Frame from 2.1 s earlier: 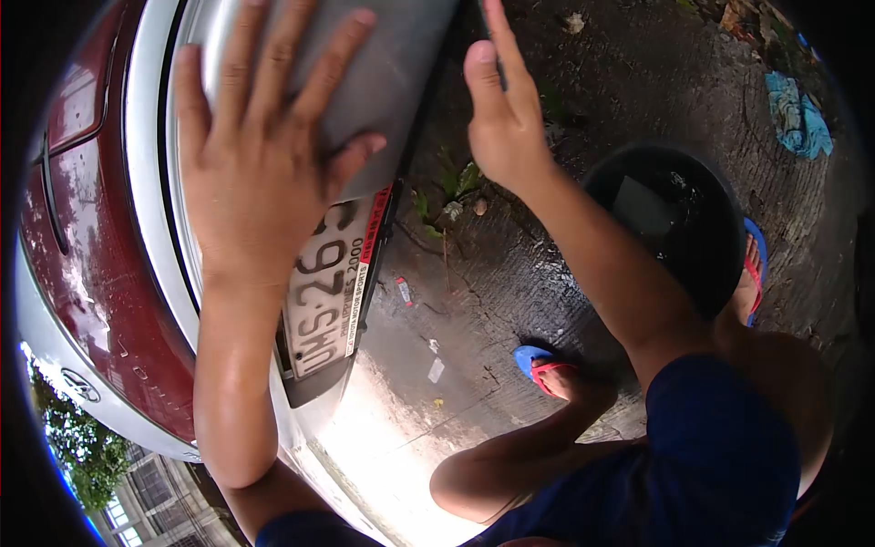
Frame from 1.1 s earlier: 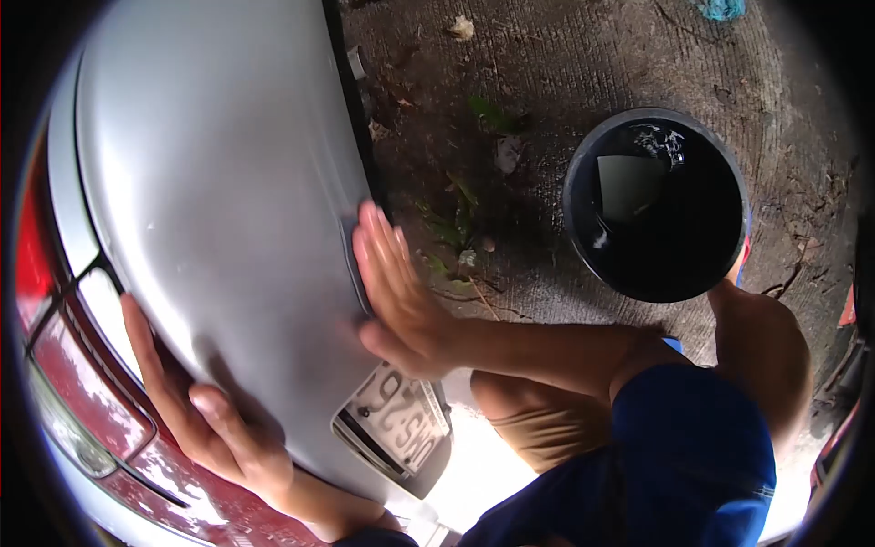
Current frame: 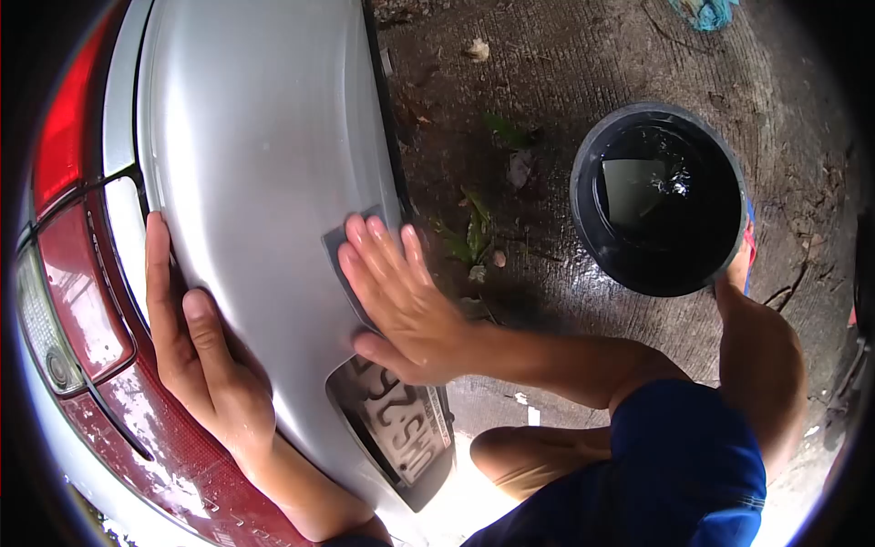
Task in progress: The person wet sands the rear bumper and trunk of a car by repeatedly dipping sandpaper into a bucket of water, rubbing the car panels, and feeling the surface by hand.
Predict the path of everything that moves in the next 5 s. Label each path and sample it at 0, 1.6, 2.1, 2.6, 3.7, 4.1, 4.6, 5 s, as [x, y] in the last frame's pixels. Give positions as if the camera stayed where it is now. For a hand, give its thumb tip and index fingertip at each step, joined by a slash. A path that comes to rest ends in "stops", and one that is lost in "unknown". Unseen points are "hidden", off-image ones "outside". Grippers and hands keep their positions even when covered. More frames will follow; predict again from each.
dark gray sandpaper sheet: [353, 260] hidden [225, 336] [337, 269] [219, 309] [222, 321] [287, 300] [335, 285]
left hand: [179, 288]/[158, 224] [109, 469]/[121, 234] [109, 451]/[103, 265] unknown
right hand: [356, 337]/[349, 246] [272, 270]/[255, 159] [305, 418]/[225, 368] [354, 375]/[286, 324] [263, 413]/[202, 331] [233, 373]/[179, 277] [219, 203]/[240, 97] [322, 318]/[317, 215]

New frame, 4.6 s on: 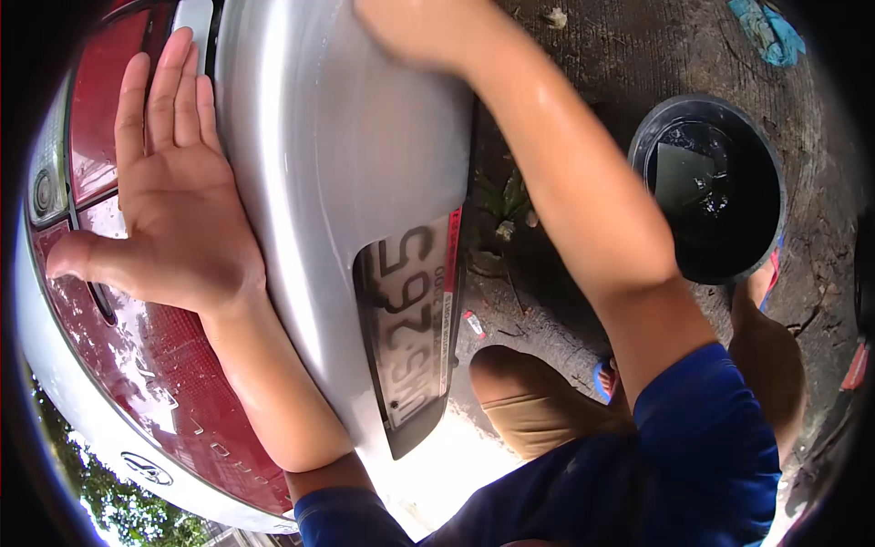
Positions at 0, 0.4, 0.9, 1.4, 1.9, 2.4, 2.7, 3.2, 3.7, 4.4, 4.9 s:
dark gray sandpaper sheet: [347, 151] [402, 155] [431, 162] [456, 170] [587, 167] [710, 153] [698, 154] [632, 121] [709, 144] [645, 84] hidden
left hand: [43, 296]/[152, 56] [335, 59]/outside [372, 98]/[369, 4] [372, 95]/[351, 1] [441, 160]/[447, 61] [449, 179]/[450, 77] [401, 246]/[355, 126] unknown
right hand: [306, 25]/outside [376, 189]/[401, 80] [421, 51]/outside [442, 196]/[465, 102] [616, 188]/[583, 116] [713, 167]/[713, 157] [707, 152]/[706, 150] [654, 145]/[620, 30] [709, 150]/[710, 137] [673, 136]/[624, 33] unknown

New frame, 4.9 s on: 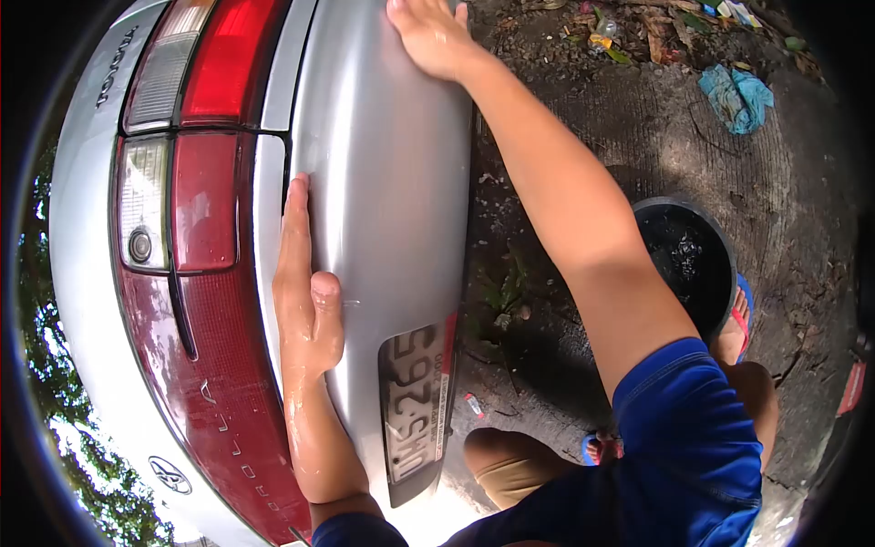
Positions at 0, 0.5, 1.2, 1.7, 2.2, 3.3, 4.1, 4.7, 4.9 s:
dark gray sandpaper sheet: hidden hidden hidden [463, 92] [442, 257] [440, 312] [373, 320] [396, 223] [360, 301]
left hand: [332, 278]/[295, 184] [341, 278]/[305, 181] [344, 276]/[314, 182] [355, 268]/[312, 178] [351, 271]/[313, 177] [293, 250]/[309, 207] [218, 309]/[280, 201] [216, 320]/[275, 204] [211, 321]/[271, 205]
right hand: [387, 18]/outside [358, 44]/[377, 11] [432, 46]/[445, 18] [455, 127]/[471, 87] [436, 256]/[453, 188] [417, 359]/[428, 298] [366, 363]/[361, 294] [349, 355]/[351, 274] [347, 385]/[343, 311]

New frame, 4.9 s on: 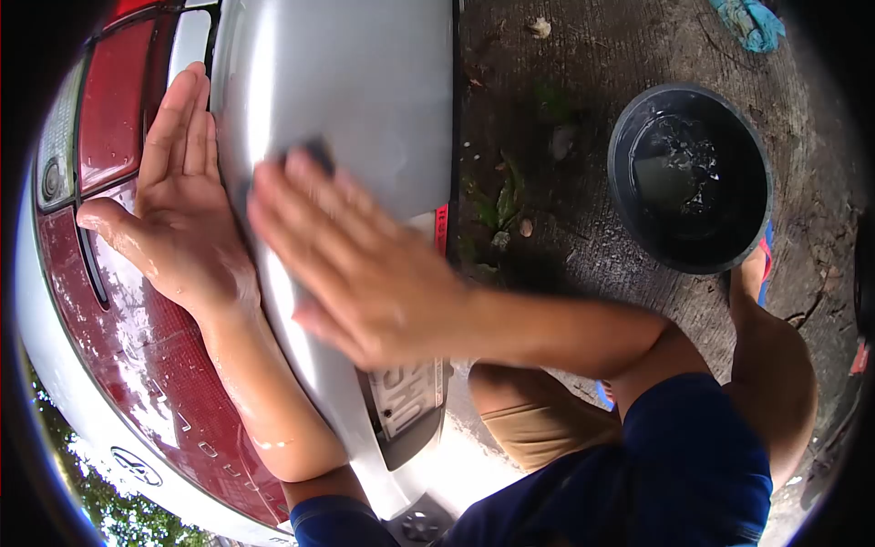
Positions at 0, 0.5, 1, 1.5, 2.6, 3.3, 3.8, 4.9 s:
dark gray sandpaper sheet: [294, 178] [287, 196] [385, 165] [439, 179] [450, 113] [418, 64] [388, 144] [673, 95]
left hand: [67, 223]/[184, 80] [61, 246]/[177, 86] [305, 113]/[268, 51] [354, 185]/[367, 121] [288, 103]/[252, 56] [259, 87]/[246, 55] [225, 100]/[236, 54] [469, 129]/[474, 61]
right hand: [285, 314]/[270, 196] [279, 242]/[277, 114] [366, 222]/[393, 120] [429, 218]/[455, 135] [421, 174]/[454, 119] [364, 204]/[404, 118] [348, 234]/[382, 134] [685, 94]/[677, 69]

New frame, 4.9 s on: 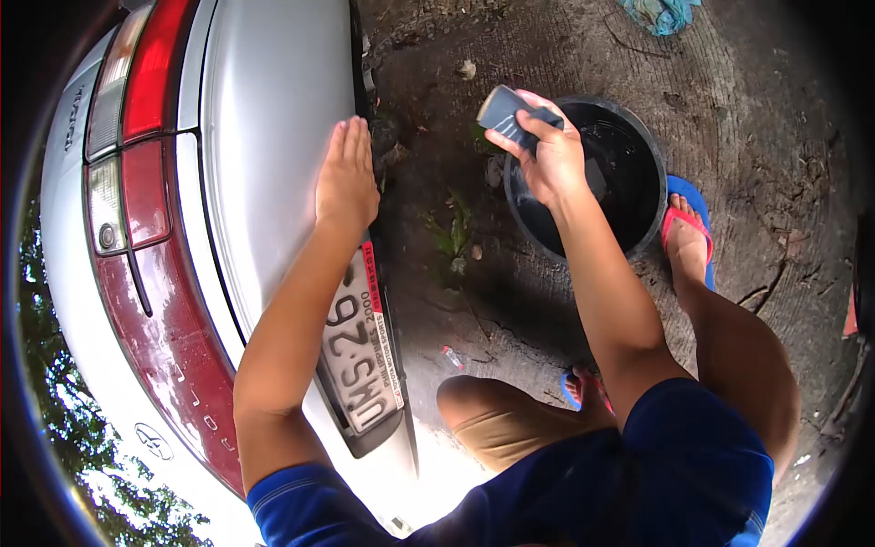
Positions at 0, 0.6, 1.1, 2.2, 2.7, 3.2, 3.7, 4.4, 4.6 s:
dark gray sandpaper sheet: [517, 119] [492, 124] [544, 134] [433, 119] [431, 159] [325, 185] [228, 221] [232, 228] [219, 194]
left hand: [373, 186]/[369, 136] [265, 135]/[207, 98] [373, 238]/[372, 190] [294, 249]/[263, 196] [254, 53]/[215, 35] [245, 276]/[207, 232] [169, 331]/[168, 256] [221, 300]/[185, 239] [220, 304]/[184, 244]
right hand: [527, 114]/[519, 94] [493, 126]/[485, 113] [549, 140]/[545, 121] [452, 86]/[421, 85] [441, 132]/[422, 128] [309, 222]/[289, 182] [220, 181]/[206, 164] [251, 243]/[220, 205] [203, 140]/[198, 116]

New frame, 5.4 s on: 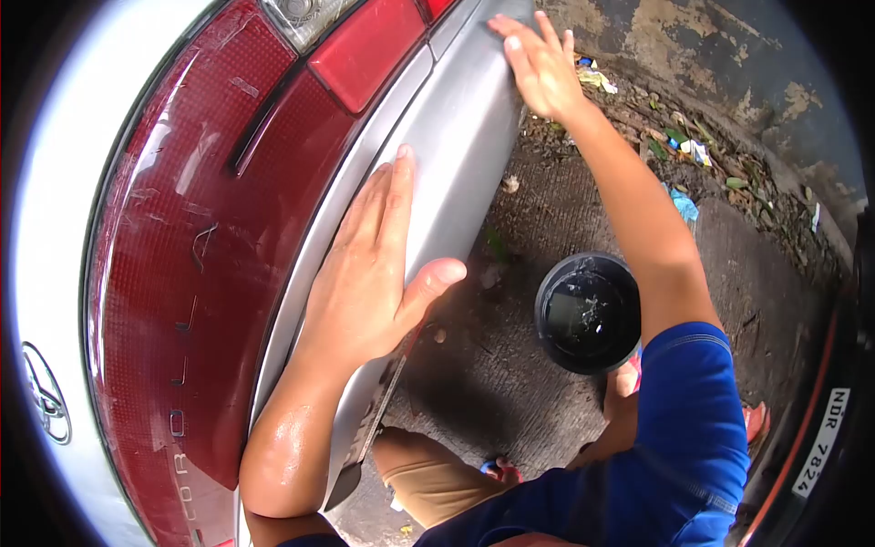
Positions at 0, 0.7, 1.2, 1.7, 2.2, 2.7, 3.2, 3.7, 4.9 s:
dark gray sandpaper sheet: [509, 27] [511, 35] [508, 34] [470, 109] [570, 229] [560, 299] [561, 171] [593, 230] outside
left hand: [470, 274]/[397, 153] [470, 273]/[399, 154] [463, 269]/[392, 157] [467, 266]/[408, 160] [523, 72]/[506, 23] [438, 271]/[438, 192] [470, 190]/[462, 106] [463, 212]/[462, 130] [465, 181]/[459, 101]
right hand: [504, 54]/[491, 34] [498, 74]/[483, 46] [506, 61]/[489, 35] [499, 113]/[473, 74] [583, 219]/[552, 197] [561, 294]/[551, 290] [577, 174]/[553, 151] [605, 213]/[579, 204] [509, 16]/[497, 4]

